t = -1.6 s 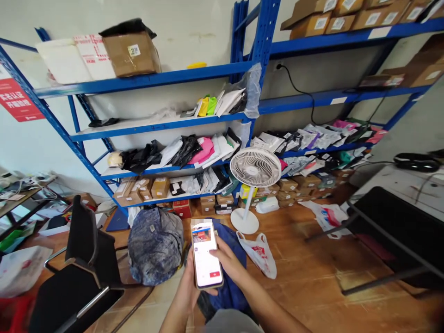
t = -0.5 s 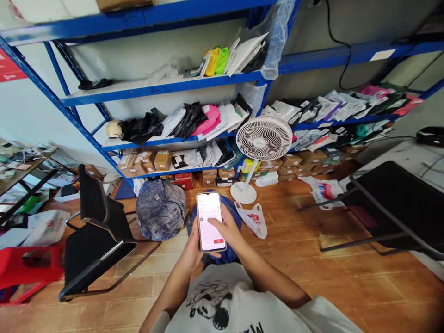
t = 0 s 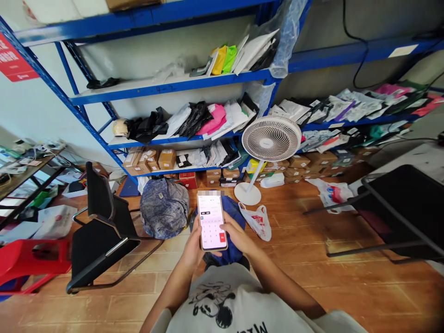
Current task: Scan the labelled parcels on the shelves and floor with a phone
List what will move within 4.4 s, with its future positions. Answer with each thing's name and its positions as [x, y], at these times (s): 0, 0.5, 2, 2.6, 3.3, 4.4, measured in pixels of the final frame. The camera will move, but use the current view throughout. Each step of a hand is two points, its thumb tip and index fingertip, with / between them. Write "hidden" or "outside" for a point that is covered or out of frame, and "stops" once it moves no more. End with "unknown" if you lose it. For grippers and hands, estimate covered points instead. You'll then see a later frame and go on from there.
smartphone: [212, 220] [211, 220] [264, 172] [282, 164] stops
left hand: [202, 224]/[200, 210] [207, 229]/[200, 211] [263, 184]/[253, 167] [282, 175]/[274, 160] [284, 182]/[272, 163] [282, 180]/[276, 159]
right hand: [220, 226]/[211, 212] [216, 238]/[210, 208] [276, 181]/[261, 167] [293, 174]/[279, 158] [297, 172]/[283, 159] [288, 166]/[278, 160]

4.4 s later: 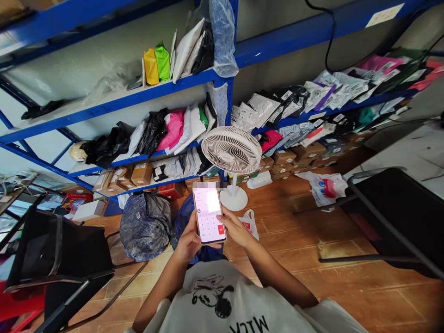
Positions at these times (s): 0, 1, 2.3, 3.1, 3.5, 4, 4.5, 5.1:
smartphone: [209, 214] [204, 211] [216, 210] [193, 162] [186, 154] [204, 151] [195, 150] [185, 137]
large white mailer: [194, 125] [194, 125] [194, 125] [194, 125] [195, 123] [187, 111] [194, 121] [189, 119]
pale grey plastic parcel: [186, 128] [186, 128] [186, 128] [186, 128] [186, 128] [182, 114] [185, 119] [177, 123]
left hand: [199, 243]/[204, 205] [194, 238]/[199, 203] [211, 218]/[212, 205] [171, 141]/[169, 131] [187, 138]/[189, 130] [188, 122]/[192, 121] [194, 130]/[194, 128] [175, 130]/[177, 129]
right hand: [215, 215]/[208, 204] [213, 219]/[204, 201] [225, 199]/[207, 203] [200, 151]/[188, 155] [194, 147]/[185, 142] [217, 144]/[197, 143] [205, 141]/[190, 147] [190, 132]/[181, 136]

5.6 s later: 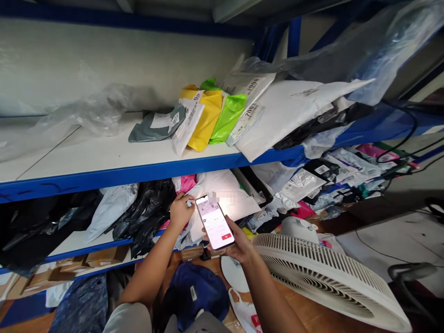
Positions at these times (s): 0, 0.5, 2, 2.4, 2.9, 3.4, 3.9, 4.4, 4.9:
smartphone: [214, 222] [213, 220] [242, 252] [233, 250] [194, 202] [194, 199] [194, 200] [217, 213] [224, 226]
pink plastic parcel: [184, 185] [184, 185] [192, 191] [185, 188] [177, 192] [178, 193] [178, 194] [191, 195] [195, 202]
left hand: [191, 203]/[195, 200] [191, 203]/[195, 200] [210, 218]/[206, 203] [189, 197]/[188, 193] [175, 195]/[175, 191] [176, 196]/[175, 191] [175, 196]/[175, 192] [201, 222]/[193, 216] [182, 210]/[183, 207]
right hand: [224, 216]/[207, 223] [222, 213]/[206, 220] [255, 265]/[240, 242] [241, 260]/[231, 236] [200, 198]/[191, 199] [199, 195]/[193, 196] [198, 199]/[195, 196] [220, 236]/[218, 204] [232, 244]/[226, 214]

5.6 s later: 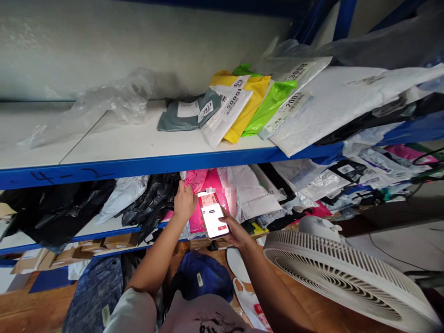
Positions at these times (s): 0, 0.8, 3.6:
smartphone: [213, 214] [219, 214] [230, 216]
left hand: [193, 194]/[191, 191] [193, 194]/[191, 192] [202, 214]/[208, 205]
right hand: [217, 220]/[213, 206] [226, 233]/[220, 205] [238, 236]/[230, 204]

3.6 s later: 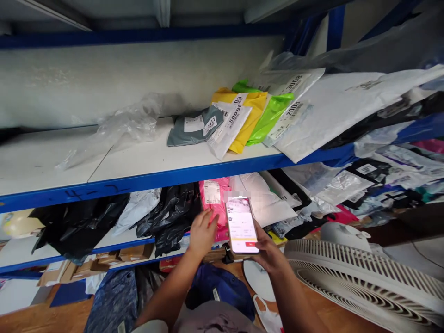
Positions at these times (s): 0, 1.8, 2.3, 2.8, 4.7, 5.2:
smartphone: [241, 224] [167, 211] [167, 211] [177, 213] [164, 207] [164, 207]
right hand: [251, 244]/[240, 212] [168, 209]/[170, 202] [169, 210]/[169, 201] [178, 222]/[180, 200] [166, 204]/[166, 199] [165, 204]/[166, 197]

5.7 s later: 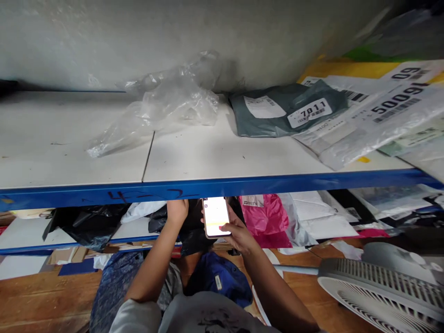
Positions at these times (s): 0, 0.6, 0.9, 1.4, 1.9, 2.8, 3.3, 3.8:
smartphone: [216, 215] [282, 244] [266, 251] [188, 222] [185, 222] [185, 223] [201, 224] [205, 222]
black plastic parcel: [159, 220] [182, 223] [184, 208] [163, 215] [161, 214] [163, 215] [167, 227] [160, 225]
right hand: [221, 229]/[217, 199] [308, 268]/[277, 228] [288, 274]/[259, 234] [190, 230]/[189, 212] [187, 230]/[187, 214] [190, 235]/[186, 212] [203, 227]/[203, 207] [206, 234]/[208, 208]

